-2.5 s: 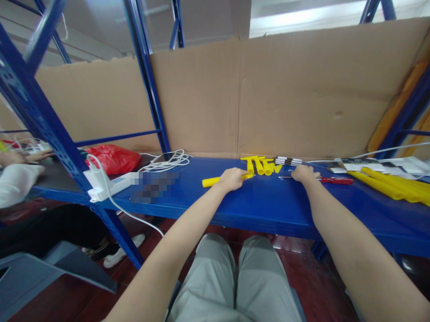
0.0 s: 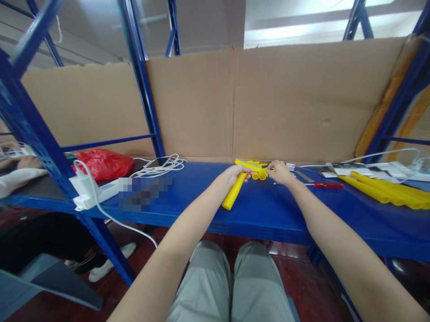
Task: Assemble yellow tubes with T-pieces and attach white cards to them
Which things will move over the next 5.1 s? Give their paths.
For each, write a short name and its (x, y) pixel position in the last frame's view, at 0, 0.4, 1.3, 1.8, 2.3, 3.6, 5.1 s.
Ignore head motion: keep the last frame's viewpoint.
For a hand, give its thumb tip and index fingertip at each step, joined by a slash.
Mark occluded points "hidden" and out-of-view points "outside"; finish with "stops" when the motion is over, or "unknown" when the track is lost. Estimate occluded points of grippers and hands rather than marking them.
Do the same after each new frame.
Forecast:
left hand: (250, 171)/(253, 169) (249, 175)/(253, 174) (250, 181)/(253, 179) (250, 179)/(252, 177) (248, 175)/(252, 171) (252, 174)/(251, 173) (249, 176)/(250, 175)
right hand: (268, 169)/(265, 171) (254, 166)/(254, 170) (254, 173)/(252, 177) (257, 170)/(254, 174) (249, 168)/(251, 169) (251, 172)/(252, 175) (251, 174)/(254, 175)

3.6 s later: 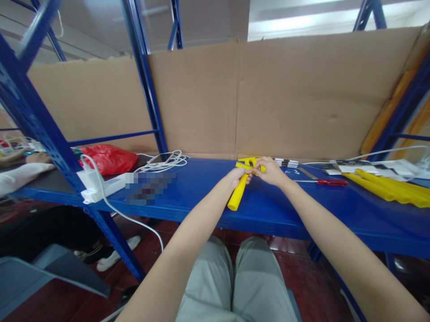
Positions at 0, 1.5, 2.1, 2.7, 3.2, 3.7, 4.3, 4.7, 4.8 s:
red-handled screwdriver: (319, 182) (319, 182) (319, 182) (319, 182) (319, 182) (319, 182) (313, 181) (290, 181) (284, 179)
left hand: (254, 170)/(254, 170) (252, 173)/(253, 171) (255, 171)/(256, 168) (256, 171)/(257, 168) (252, 166)/(253, 164) (246, 164)/(243, 163) stops
right hand: (254, 168)/(254, 171) (253, 170)/(257, 172) (255, 169)/(256, 167) (256, 169)/(259, 167) (255, 162)/(256, 164) (293, 149)/(291, 150) (314, 173)/(311, 179) (288, 176)/(286, 179) (283, 178)/(279, 178)

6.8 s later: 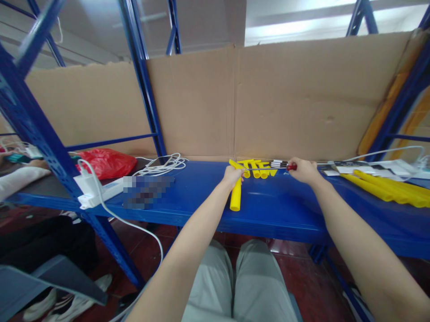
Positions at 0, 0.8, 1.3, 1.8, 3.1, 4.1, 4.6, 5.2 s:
yellow tube with T-shaped head: (236, 186) (237, 186) (235, 186) (235, 187) (227, 185) stops
red-handled screwdriver: (286, 167) (286, 167) (282, 163) (281, 164) (274, 174) (272, 175) stops
left hand: (243, 171)/(246, 171) (243, 171)/(245, 172) (240, 173)/(242, 174) (239, 174)/(241, 175) (234, 177)/(236, 177) stops
right hand: (290, 170)/(288, 168) (290, 169)/(287, 167) (289, 163)/(284, 162) (287, 162)/(281, 161) (278, 174)/(277, 172) (273, 179)/(274, 179) (272, 179)/(277, 182) (273, 181)/(278, 182)

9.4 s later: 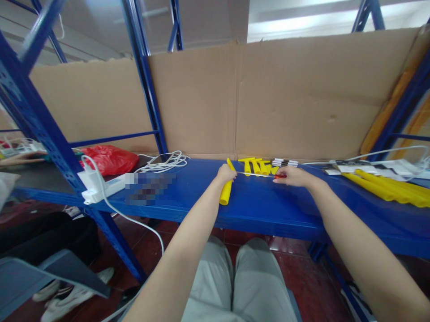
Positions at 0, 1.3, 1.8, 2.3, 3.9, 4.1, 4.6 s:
yellow tube with T-shaped head: (228, 183) (229, 184) (229, 185) (230, 185) (240, 169) (245, 175) (244, 174)
red-handled screwdriver: (274, 176) (277, 176) (277, 176) (277, 177) (299, 181) (298, 180) (307, 181)
right hand: (272, 180)/(278, 181) (277, 177)/(278, 177) (277, 179)/(279, 179) (277, 181)/(279, 181) (301, 176)/(300, 178) (299, 179)/(296, 178) (264, 171)/(265, 175)

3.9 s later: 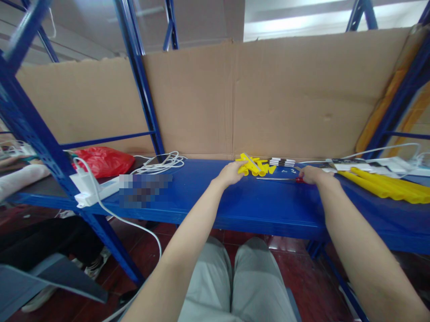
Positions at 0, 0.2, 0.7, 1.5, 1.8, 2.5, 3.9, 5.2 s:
left hand: (242, 174)/(247, 162) (245, 178)/(254, 170) (248, 173)/(257, 165) (246, 175)/(260, 167) (247, 176)/(260, 170) (247, 174)/(255, 169) (249, 177)/(257, 172) (248, 177)/(258, 172)
right hand: (298, 175)/(298, 177) (297, 178)/(293, 177) (262, 171)/(263, 174) (261, 174)/(267, 175) (263, 172)/(267, 175) (287, 172)/(280, 170) (280, 169)/(276, 171) (260, 172)/(259, 176)

